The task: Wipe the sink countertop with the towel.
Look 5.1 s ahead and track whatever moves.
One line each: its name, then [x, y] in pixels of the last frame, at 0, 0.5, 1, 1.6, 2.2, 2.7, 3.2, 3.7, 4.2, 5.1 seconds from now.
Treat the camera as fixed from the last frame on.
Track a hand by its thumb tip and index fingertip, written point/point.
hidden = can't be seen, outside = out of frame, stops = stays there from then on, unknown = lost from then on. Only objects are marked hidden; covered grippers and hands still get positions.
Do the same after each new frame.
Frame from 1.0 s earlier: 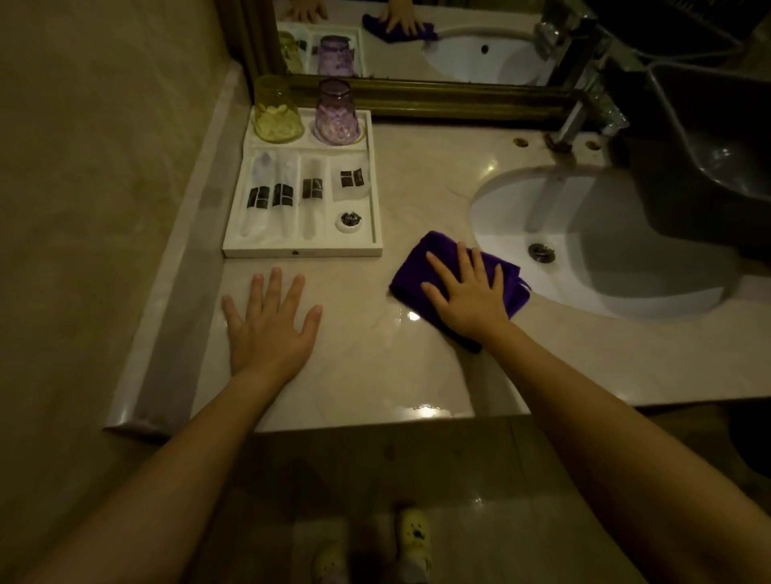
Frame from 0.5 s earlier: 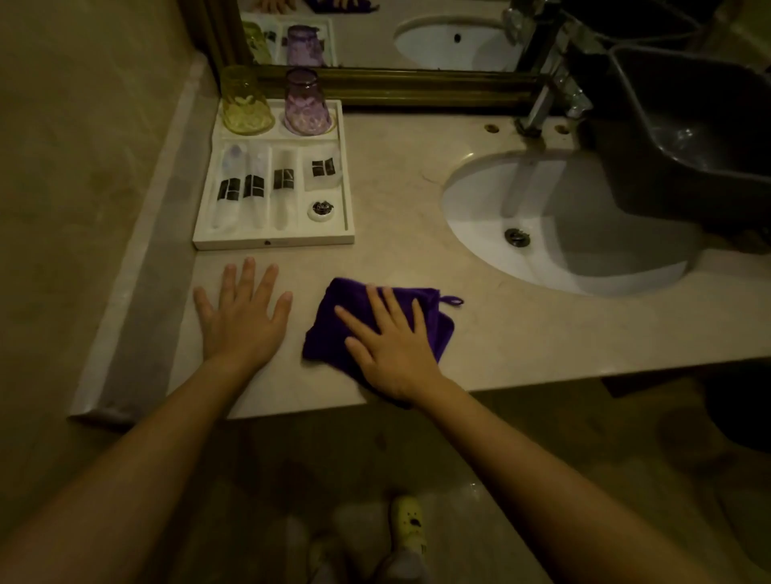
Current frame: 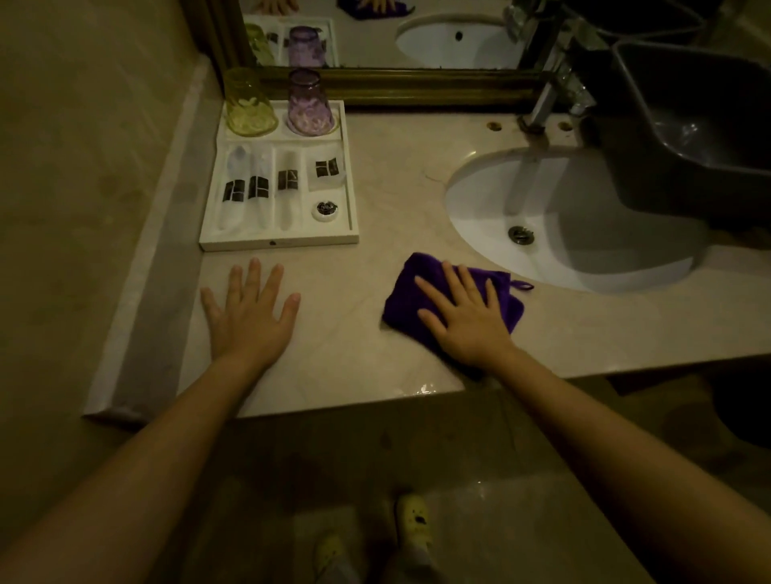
purple towel: [451, 308] [376, 346] [474, 325] [408, 328] [448, 267] [447, 323] [439, 349] [433, 271] [446, 349] [415, 193]
left hand: [294, 295]/[275, 261] [294, 294]/[275, 260] [294, 295]/[275, 261] [327, 281]/[315, 246] [421, 237]/[435, 227] [395, 327]/[419, 318] [320, 291]/[306, 257] stops
right hand: [422, 306]/[420, 272] [343, 361]/[337, 321] [444, 320]/[444, 285] [433, 295]/[436, 267] [478, 246]/[475, 249] [451, 354]/[457, 329] [392, 359]/[389, 311] [391, 255]/[395, 225] [403, 353]/[395, 312] [384, 174]/[385, 156]

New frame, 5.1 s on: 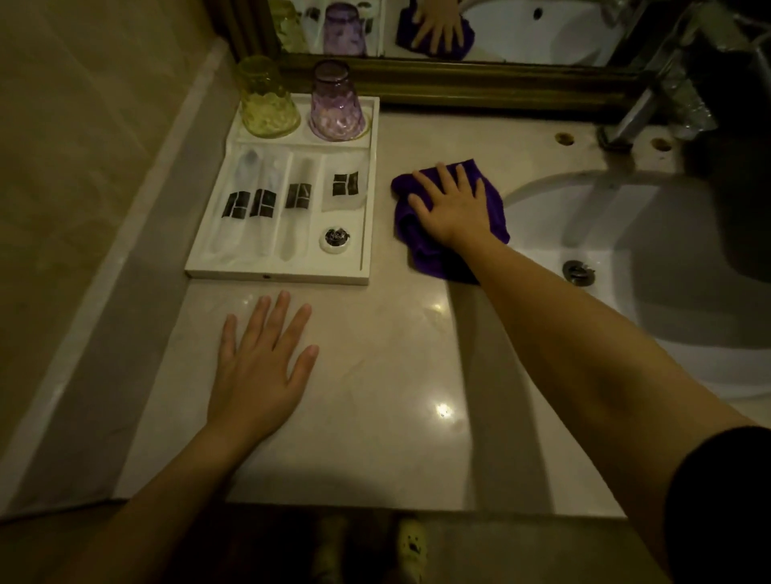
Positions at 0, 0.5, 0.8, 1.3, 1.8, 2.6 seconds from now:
purple towel: [451, 220] [448, 205] [445, 308] [388, 458] [413, 468] outside
left hand: [310, 347]/[299, 297] [310, 346]/[300, 298] [310, 348]/[302, 298] [311, 338]/[305, 294] [391, 521]/[409, 412] outside/[763, 308]
right hand: [414, 197]/[420, 171] [412, 183]/[418, 158] [399, 284]/[406, 248] [323, 450]/[355, 375] [403, 497]/[402, 427] outside

